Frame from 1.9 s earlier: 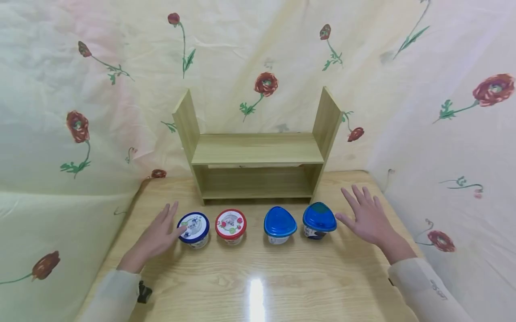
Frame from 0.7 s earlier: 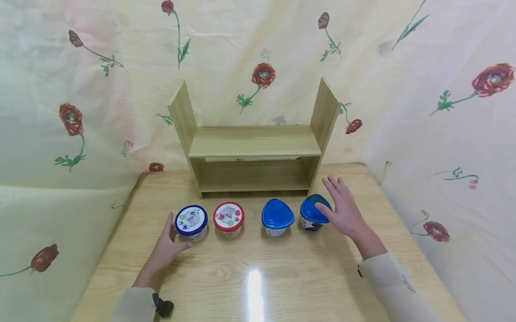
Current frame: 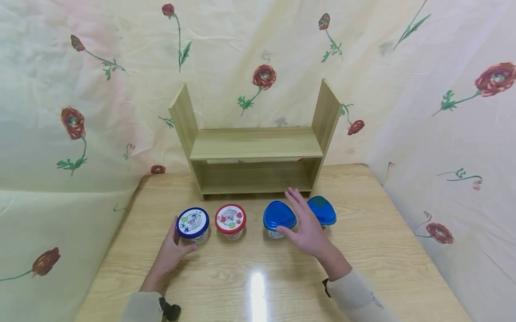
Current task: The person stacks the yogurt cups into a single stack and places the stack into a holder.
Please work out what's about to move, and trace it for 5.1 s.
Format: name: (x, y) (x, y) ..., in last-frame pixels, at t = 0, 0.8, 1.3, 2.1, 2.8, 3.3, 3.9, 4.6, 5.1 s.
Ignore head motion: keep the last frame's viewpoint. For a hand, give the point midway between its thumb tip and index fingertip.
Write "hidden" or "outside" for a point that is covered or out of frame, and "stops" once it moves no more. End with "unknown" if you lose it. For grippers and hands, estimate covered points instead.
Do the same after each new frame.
yogurt cup with round red-rimmed lid: (231, 221) (231, 221) (230, 221) (230, 222) (230, 224) (229, 222) (228, 218) (220, 209) (213, 207)
right hand: (290, 210) (239, 221) (238, 218) (239, 219) (239, 222) (238, 221) (237, 215) (228, 206) (221, 204)

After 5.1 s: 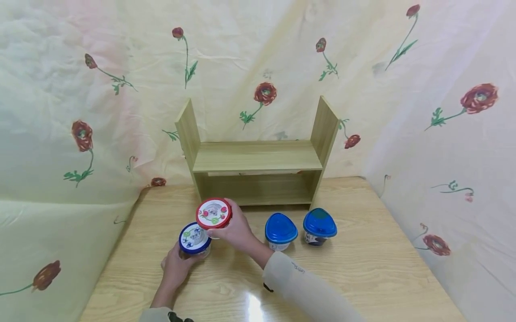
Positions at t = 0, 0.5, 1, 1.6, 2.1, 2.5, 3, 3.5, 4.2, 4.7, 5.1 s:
yogurt cup with round red-rimmed lid: (214, 217) (204, 220) (196, 223) (192, 227) stops
right hand: (223, 214) (213, 217) (204, 220) (200, 223) (198, 224) (199, 223) (200, 223) (204, 225) (214, 226) (222, 226) (224, 230)

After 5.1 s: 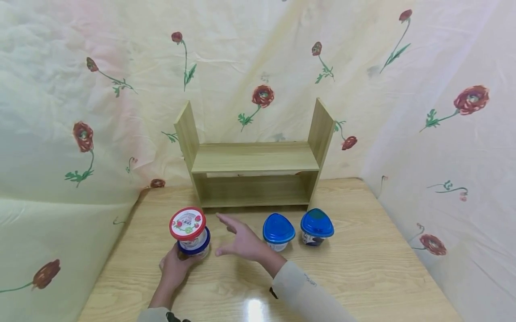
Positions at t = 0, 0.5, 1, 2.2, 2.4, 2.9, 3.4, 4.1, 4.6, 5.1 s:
right hand: (222, 230) (235, 226) (257, 218) (279, 220) (279, 221) stops

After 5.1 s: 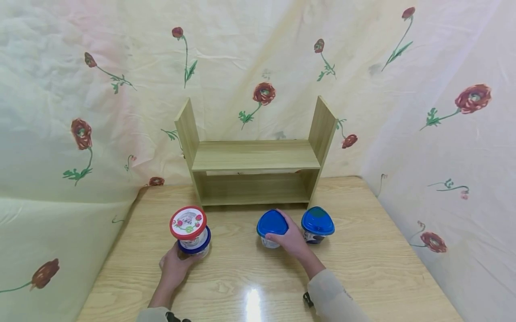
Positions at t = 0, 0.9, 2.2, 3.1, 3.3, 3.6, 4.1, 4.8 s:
white yogurt cup with triangular blue lid: (272, 227) (268, 216) (257, 197) (226, 189) (219, 191) (209, 193) (188, 199) (180, 207)
right hand: (280, 221) (275, 208) (265, 187) (234, 178) (226, 179) (216, 182) (195, 189) (186, 197)

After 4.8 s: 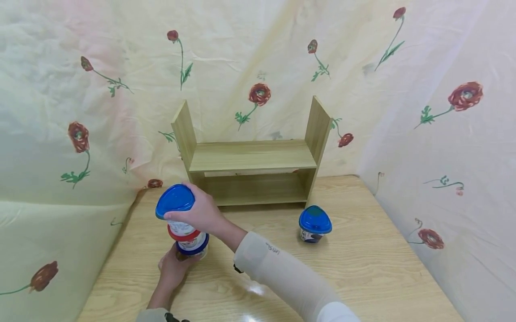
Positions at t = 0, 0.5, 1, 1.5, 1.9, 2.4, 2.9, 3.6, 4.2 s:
right hand: (182, 197) (183, 195) (183, 194) (190, 190) (200, 194) (219, 198) (241, 206) (277, 209) (308, 209)

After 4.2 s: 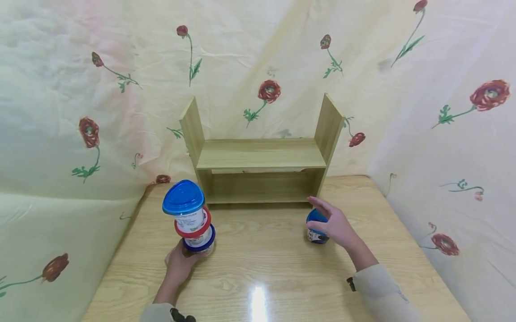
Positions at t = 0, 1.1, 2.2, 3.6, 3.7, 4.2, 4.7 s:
dark-label yogurt cup with triangular blue lid with green patch: (319, 226) (319, 226) (320, 224) (312, 220) (311, 220) (304, 214) (292, 207)
right hand: (316, 210) (336, 210) (331, 216) (326, 209) (324, 208) (315, 204) (303, 197)

